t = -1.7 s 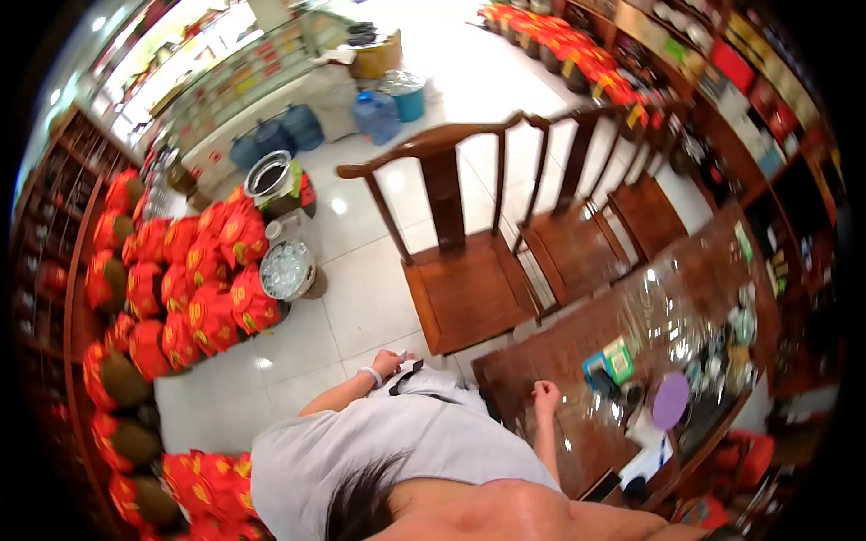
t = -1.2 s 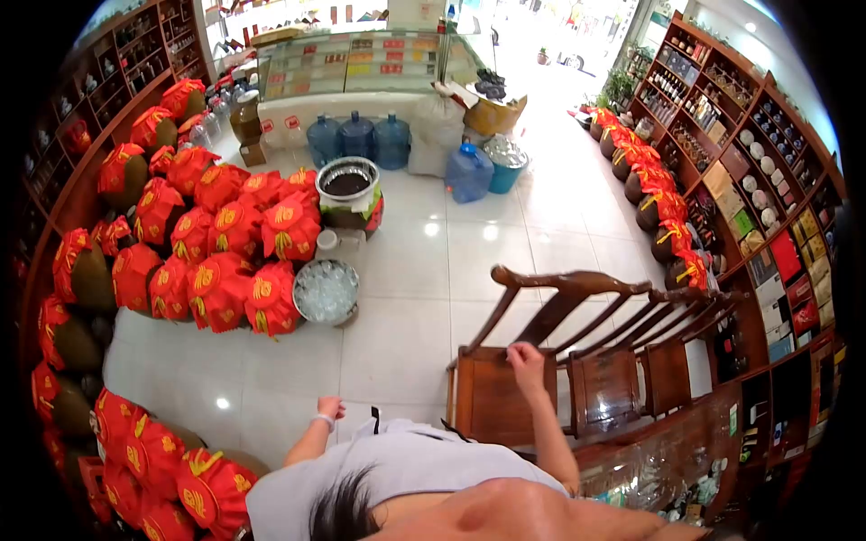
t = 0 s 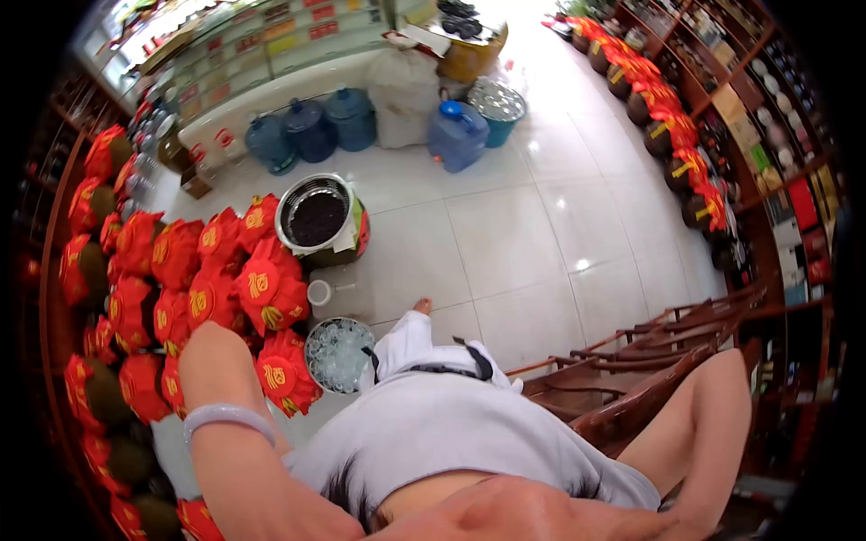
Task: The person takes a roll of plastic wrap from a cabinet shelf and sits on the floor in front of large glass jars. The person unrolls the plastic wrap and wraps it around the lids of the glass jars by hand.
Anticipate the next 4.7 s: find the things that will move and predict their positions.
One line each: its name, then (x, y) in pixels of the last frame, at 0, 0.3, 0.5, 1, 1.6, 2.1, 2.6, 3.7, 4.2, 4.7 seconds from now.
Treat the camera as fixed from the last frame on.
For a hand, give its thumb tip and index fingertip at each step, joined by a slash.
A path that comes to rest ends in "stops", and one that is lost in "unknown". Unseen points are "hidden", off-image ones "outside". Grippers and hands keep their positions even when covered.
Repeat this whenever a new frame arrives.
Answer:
left hand: outside (223, 386)/(258, 391) (294, 151)/(326, 181) (596, 55)/(612, 73) (560, 139)/(561, 139) (709, 192)/(707, 190) (690, 179)/(689, 179) (764, 283)/(764, 282) (774, 336)/(773, 336) (763, 421)/(761, 421)
right hand: outside (662, 510)/(647, 500) (704, 453)/(680, 449) (747, 205)/(736, 202) (740, 228)/(736, 230) (772, 259)/(773, 262) (774, 268)/(774, 272) (758, 372)/(755, 382) (756, 376)/(756, 386) (747, 427)/(746, 428)

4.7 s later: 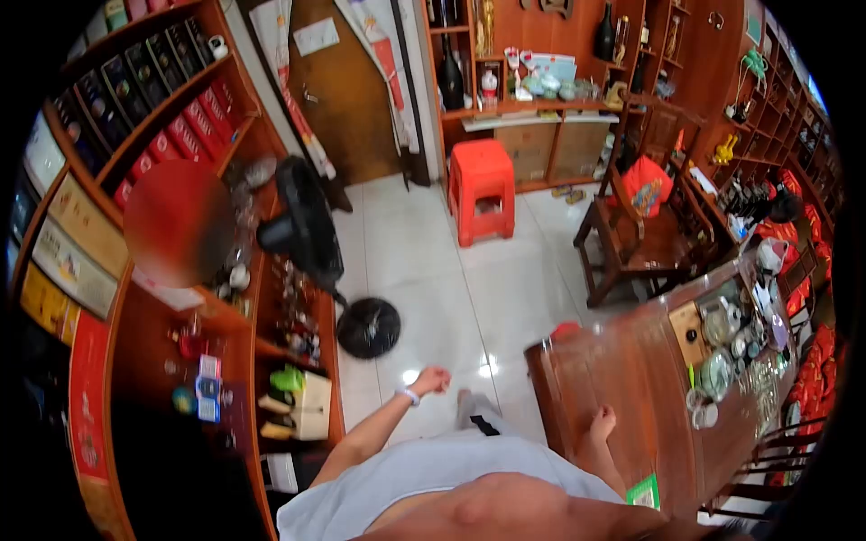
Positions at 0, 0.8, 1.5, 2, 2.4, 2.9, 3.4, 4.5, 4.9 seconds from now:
roll of plastic wrap: hidden hidden hidden hidden hidden hidden hidden (511, 72) (538, 96)
left hand: (447, 377)/(448, 378) (431, 159)/(432, 162) (451, 47)/(439, 45) (452, 49)/(450, 47) (456, 55)/(452, 50) (457, 56)/(453, 51) (454, 53)/(451, 49) (466, 52)/(459, 48) (530, 94)/(536, 97)
right hand: (598, 408)/(599, 407) (510, 175)/(511, 179) (472, 80)/(472, 81) (462, 67)/(459, 71) (446, 81)/(445, 80) (442, 78)/(442, 79) (449, 64)/(448, 65) (512, 78)/(516, 76) (532, 97)/(538, 99)

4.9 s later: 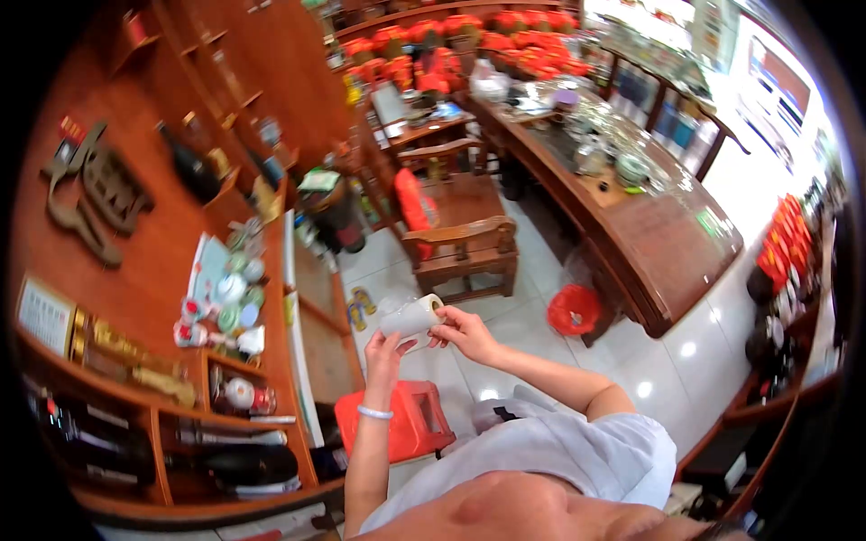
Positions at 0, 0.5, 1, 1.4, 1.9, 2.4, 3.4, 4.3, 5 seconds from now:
roll of plastic wrap: (411, 318) (681, 287) (769, 319) (800, 300) (806, 249) (787, 186) (739, 112) (691, 73) (708, 80)
left hand: (396, 334)/(397, 323) (677, 279)/(677, 274) (770, 310)/(771, 308) (801, 294)/(801, 295) (806, 245)/(805, 244) (787, 184)/(785, 181) (738, 108)/(736, 109) (689, 70)/(687, 70) (708, 77)/(708, 78)
right hand: (435, 330)/(430, 319) (699, 292)/(699, 287) (776, 323)/(772, 324) (805, 308)/(802, 307) (811, 252)/(808, 252) (792, 188)/(790, 188) (737, 109)/(737, 111) (691, 71)/(690, 72) (711, 80)/(711, 82)

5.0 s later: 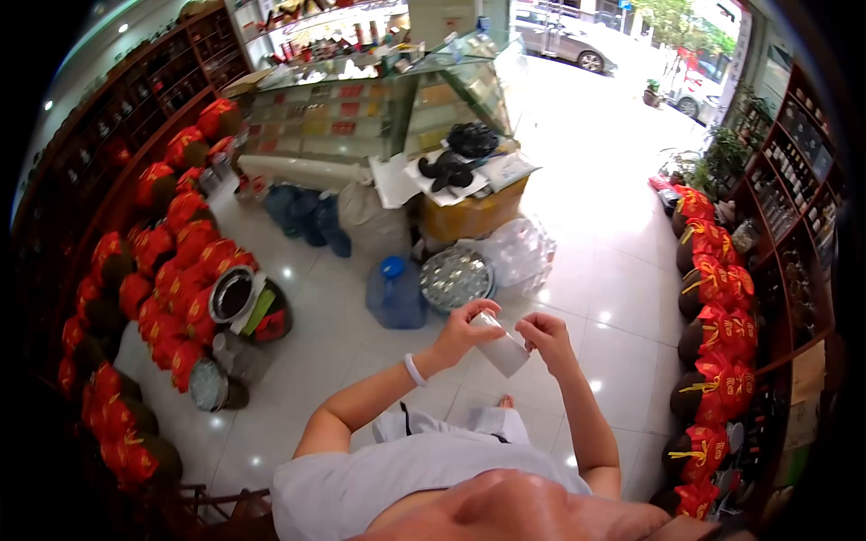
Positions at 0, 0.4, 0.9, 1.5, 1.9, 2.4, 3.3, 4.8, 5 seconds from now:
roll of plastic wrap: (499, 344) (616, 255) (620, 173) (608, 105) (559, 78) (510, 36) (489, 47) (556, 63) (578, 79)
left hand: (500, 330)/(495, 318) (620, 243)/(614, 239) (617, 162)/(616, 163) (601, 97)/(602, 100) (551, 72)/(550, 73) (503, 34)/(504, 34) (484, 42)/(482, 44) (556, 62)/(555, 64) (580, 81)/(580, 82)
right hand: (518, 326)/(517, 333) (631, 240)/(627, 245) (626, 162)/(623, 165) (614, 101)/(613, 104) (566, 66)/(565, 69) (529, 36)/(527, 38) (449, 22)/(447, 19) (553, 60)/(550, 64) (576, 75)/(575, 78)

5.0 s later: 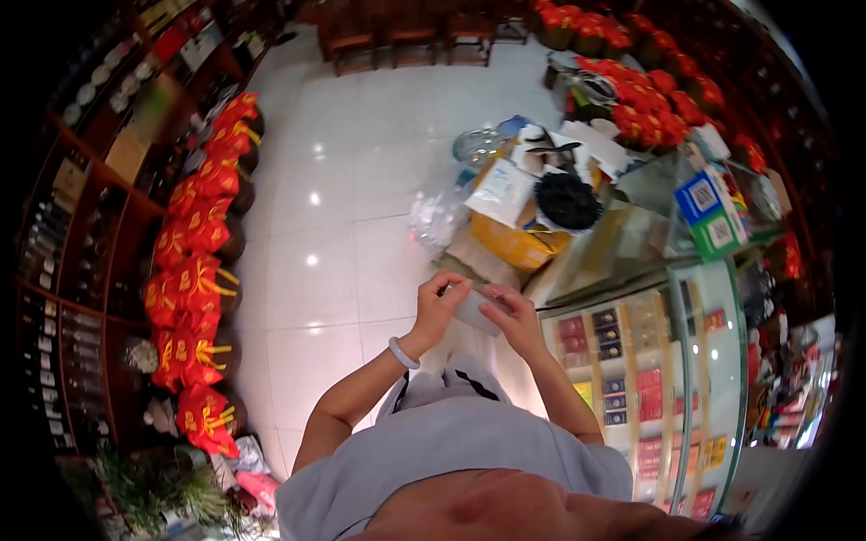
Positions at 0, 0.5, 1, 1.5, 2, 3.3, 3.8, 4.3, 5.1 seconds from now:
roll of plastic wrap: (476, 310) (339, 146) (325, 95) (365, 57) (405, 14) outside outside outside outside
left hand: (467, 287)/(467, 289) (330, 137)/(329, 137) (324, 87)/(325, 89) (366, 51)/(368, 54) (405, 9)/(406, 11) outside outside outside (515, 3)/(516, 4)
right hand: (487, 304)/(486, 294) (348, 130)/(341, 138) (333, 78)/(330, 87) (376, 45)/(371, 54) (413, 6)/(409, 13) outside outside outside outside

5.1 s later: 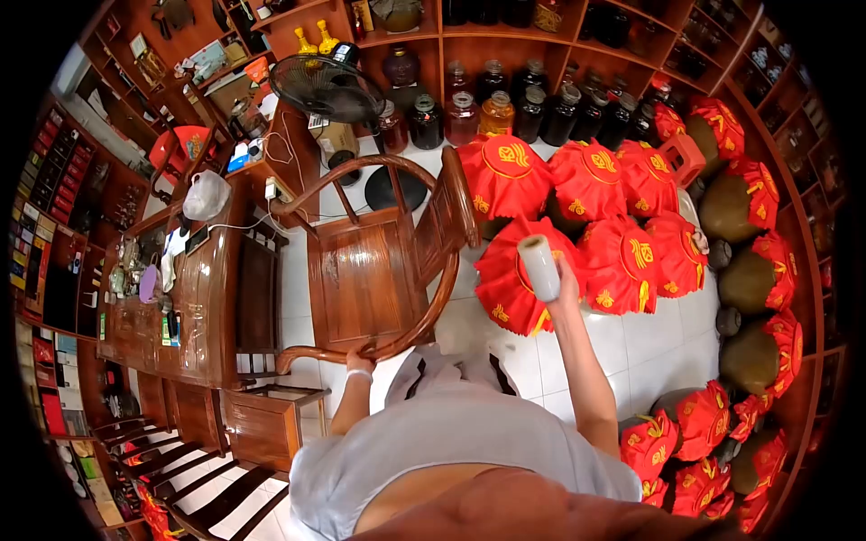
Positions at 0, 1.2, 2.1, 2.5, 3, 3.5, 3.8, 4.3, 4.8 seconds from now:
roll of plastic wrap: (539, 268) (439, 223) (450, 100) (438, 87) (427, 81) (444, 93) (443, 90) (418, 78) (429, 54)
round-backed wooden armchair: (372, 270) (340, 286) (334, 163) (317, 159) (319, 151) (336, 122) (336, 122) (336, 122) hidden
black pedestal fan: (327, 91) (327, 91) (327, 91) (327, 91) (324, 102) (312, 103) (318, 104) (319, 86) (335, 34)
left hand: (356, 346)/(362, 343) (301, 351)/(302, 361) (363, 191)/(357, 205) (363, 201)/(351, 215) (361, 215)/(352, 226) (355, 216)/(350, 225) (356, 215)/(353, 222) (382, 190)/(382, 195) (359, 97)/(353, 112)
right hand: (561, 255)/(546, 255) (435, 201)/(433, 211) (456, 87)/(451, 92) (445, 75)/(441, 80) (435, 70)/(430, 78) (451, 86)/(445, 91) (450, 82)/(443, 87) (423, 69)/(420, 75) (433, 48)/(431, 51)

